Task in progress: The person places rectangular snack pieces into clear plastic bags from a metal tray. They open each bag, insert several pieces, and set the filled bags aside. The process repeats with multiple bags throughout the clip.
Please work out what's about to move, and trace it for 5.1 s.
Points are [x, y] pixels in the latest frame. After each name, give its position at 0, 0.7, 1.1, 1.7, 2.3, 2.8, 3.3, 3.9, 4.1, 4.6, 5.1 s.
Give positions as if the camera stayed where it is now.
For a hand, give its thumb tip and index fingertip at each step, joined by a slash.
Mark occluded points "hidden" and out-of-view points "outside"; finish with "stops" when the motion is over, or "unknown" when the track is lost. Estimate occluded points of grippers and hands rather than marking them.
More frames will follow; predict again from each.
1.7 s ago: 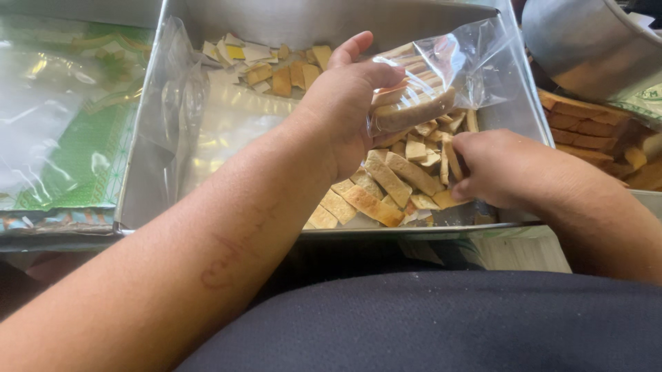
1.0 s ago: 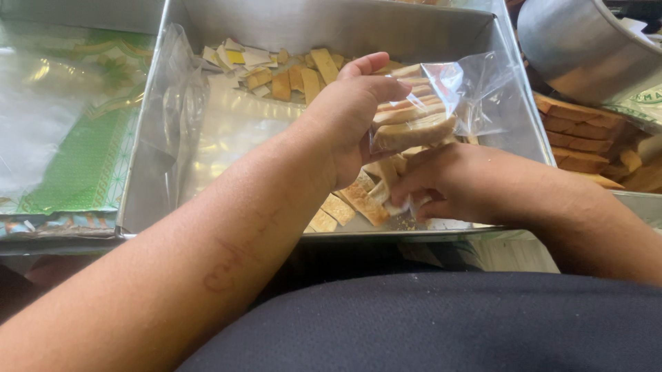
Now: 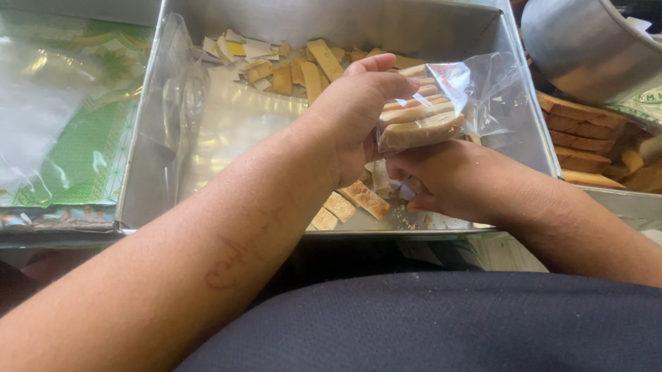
clear bag filled with snack sticks: [437, 103] [437, 104] [437, 106] [422, 84] [462, 70] [456, 68] [456, 82] [461, 39] outside outside outside
small white printed label: [405, 189] [408, 189] [398, 189] [444, 165] [474, 111] [506, 56] [496, 75] [446, 35] outside outside outside
left hand: [410, 85]/[393, 60] [413, 80]/[396, 59] [413, 85]/[396, 59] [403, 72]/[403, 43] [442, 58]/[441, 25] [460, 87]/[454, 17] [469, 99]/[465, 35] [413, 26]/outside outside outside outside
right hand: [409, 209]/[402, 184] [409, 203]/[382, 171] [400, 199]/[399, 191] [458, 153]/[441, 147] [542, 62]/[561, 64] [537, 58]/[511, 54] [475, 95]/[476, 90] [575, 4]/[511, 25] [514, 5]/[463, 25] outside outside

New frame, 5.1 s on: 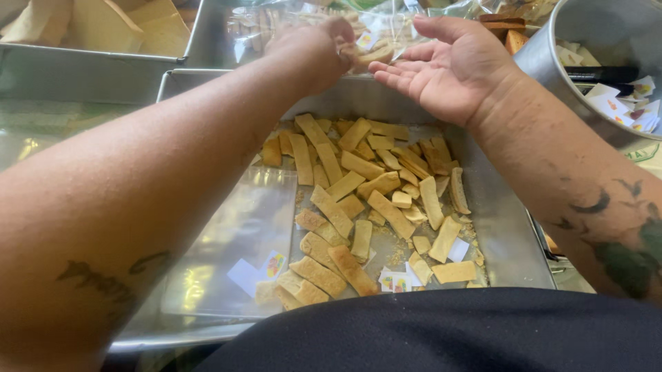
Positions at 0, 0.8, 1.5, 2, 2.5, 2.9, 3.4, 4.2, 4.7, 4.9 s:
clear bag filled with snack sticks: [374, 43] [388, 52] stops
empty clear plastic bag: [236, 243] [260, 183] [282, 201] [414, 190] [430, 125] [437, 129] [416, 205] [410, 217] [404, 215] [390, 204]
left hand: [356, 60]/[348, 37] [289, 269]/[280, 233] [296, 197]/[298, 181] [391, 163]/[414, 148] [343, 233]/[366, 201] [408, 112]/[383, 98] [418, 157]/[416, 138] [414, 150]/[415, 170] [432, 135]/[437, 160] [425, 145]/[446, 159]
right hand: [421, 20]/[397, 51] [381, 256]/[362, 223] [373, 240]/[362, 162] [428, 156]/[424, 148] [507, 116]/[501, 102] [476, 136]/[489, 107] [430, 177]/[444, 102] [477, 166]/[459, 191] [434, 207]/[420, 218] [474, 206]/[450, 193]

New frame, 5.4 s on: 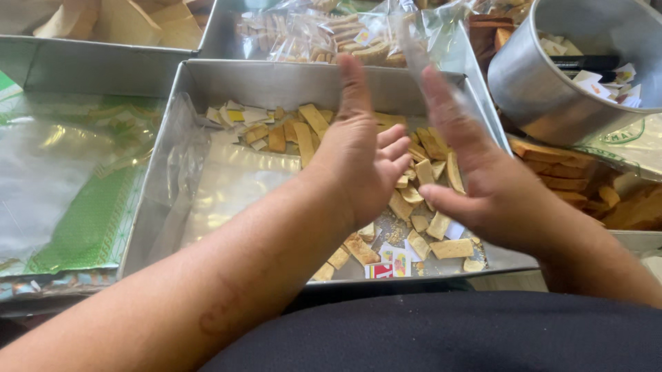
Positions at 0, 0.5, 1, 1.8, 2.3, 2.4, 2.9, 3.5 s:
empty clear plastic bag: [429, 72] [383, 147] [411, 167] [408, 170] [416, 175] stops
left hand: [347, 76]/[373, 118] [376, 108]/[388, 121] [409, 144]/[418, 143] [372, 109]/[393, 129] [402, 134]/[417, 145] [397, 131]/[417, 144] [382, 135]/[403, 141] [388, 140]/[412, 147]
right hand: [425, 192]/[422, 79] [392, 211]/[355, 130] [381, 216]/[359, 143] [380, 226]/[357, 140] [384, 231]/[358, 155] [385, 230]/[357, 158] [388, 217]/[360, 172] [391, 222]/[370, 184]

